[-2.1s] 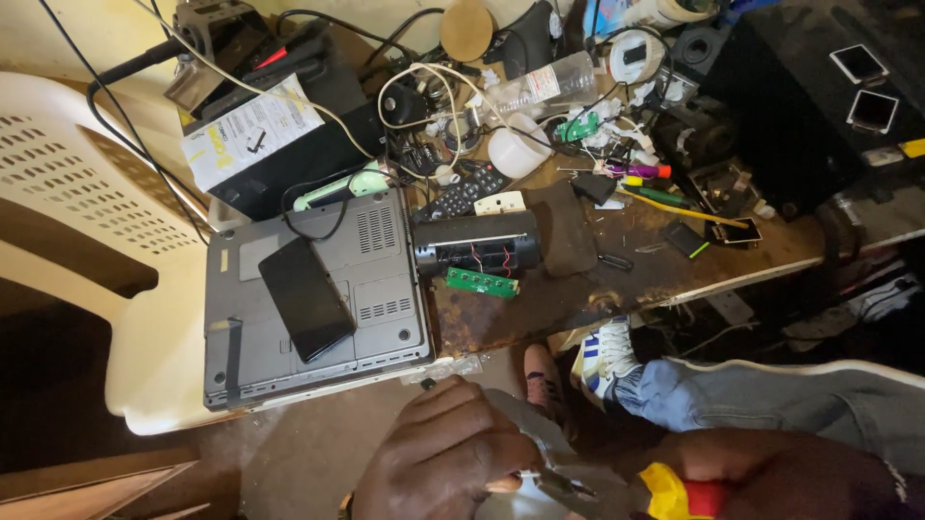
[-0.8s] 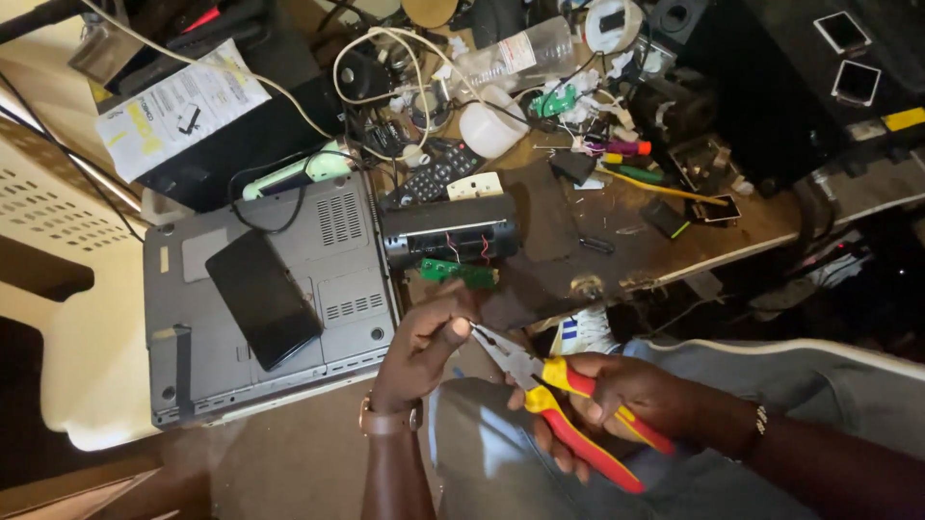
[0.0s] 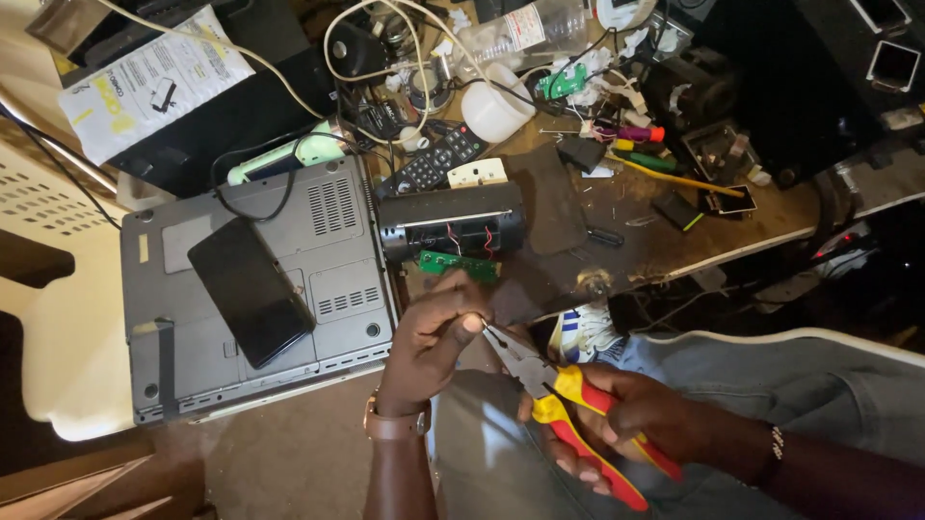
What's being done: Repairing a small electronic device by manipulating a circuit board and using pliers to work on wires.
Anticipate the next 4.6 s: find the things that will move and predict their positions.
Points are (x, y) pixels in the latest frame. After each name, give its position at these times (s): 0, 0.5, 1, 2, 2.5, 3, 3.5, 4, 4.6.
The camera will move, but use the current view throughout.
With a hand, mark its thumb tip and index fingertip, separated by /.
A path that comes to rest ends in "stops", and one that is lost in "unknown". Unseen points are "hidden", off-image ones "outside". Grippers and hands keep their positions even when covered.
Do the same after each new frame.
red and yellow pliers: (561, 397) (563, 401) (563, 403) (557, 413) (561, 389) (563, 384) (561, 369) (563, 377) (568, 380)
small metal piece: (484, 324) (482, 326) (483, 329) (479, 322) (477, 316) (479, 321) (486, 302) (487, 307) (496, 306)
left hand: (480, 317)/(493, 327) (475, 322)/(497, 324) (478, 324)/(500, 324) (472, 322)/(498, 314) (468, 315)/(493, 287) (466, 315)/(482, 307) (477, 297)/(490, 290) (478, 303)/(498, 292) (486, 301)/(507, 298)
right hand: (601, 444)/(523, 418) (612, 450)/(527, 427) (612, 454)/(525, 427) (616, 473)/(515, 438) (609, 451)/(521, 406) (604, 442)/(524, 399) (617, 428)/(521, 372) (618, 426)/(521, 383) (613, 431)/(533, 399)

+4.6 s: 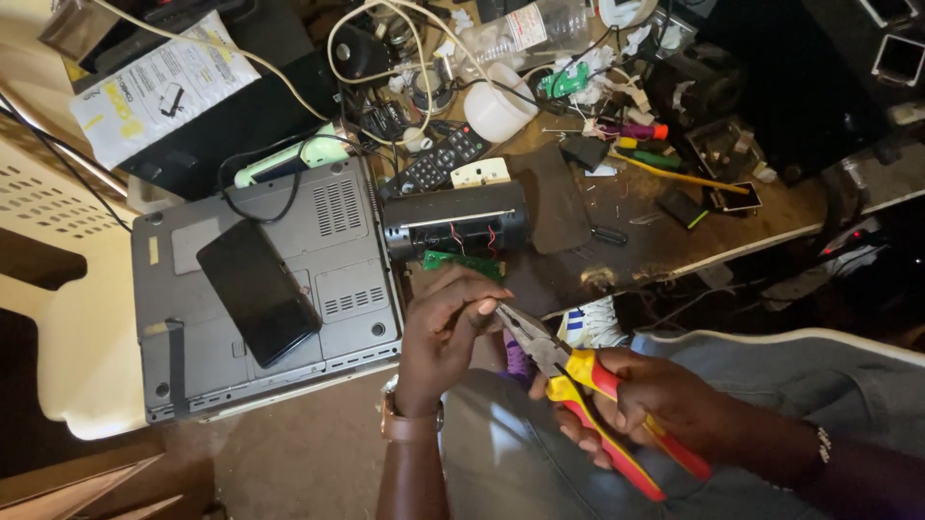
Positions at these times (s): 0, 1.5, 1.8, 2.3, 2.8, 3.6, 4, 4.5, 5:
left hand: (491, 299)/(511, 296) (497, 291)/(517, 291) (493, 294)/(515, 290) (479, 300)/(502, 292) (478, 299)/(507, 286) (474, 321)/(503, 300) (492, 299)/(517, 298) (500, 295)/(517, 302) (502, 294)/(519, 295)
right hand: (618, 427)/(538, 396) (628, 429)/(539, 398) (623, 432)/(532, 387) (641, 438)/(533, 373) (643, 427)/(534, 367) (602, 414)/(546, 379) (592, 421)/(545, 393) (583, 408)/(546, 392) (593, 414)/(545, 390)

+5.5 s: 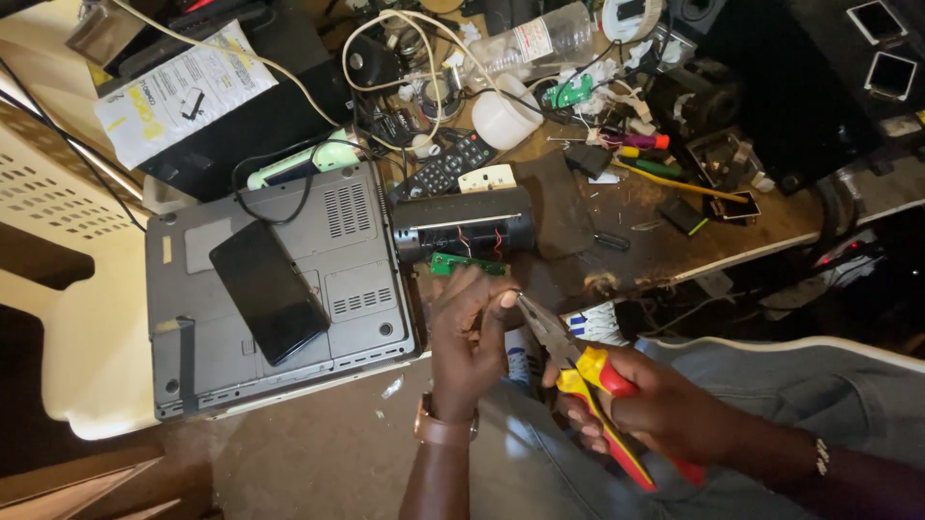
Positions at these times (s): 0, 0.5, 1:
red and yellow pliers: (582, 374) (606, 323) (611, 320)
small metal piece: (517, 293) (453, 263) (472, 269)
left hand: (504, 295)/(521, 296) (455, 272)/(458, 245) (473, 279)/(471, 251)
right hand: (591, 413)/(546, 383) (621, 378)/(571, 323) (631, 373)/(572, 321)

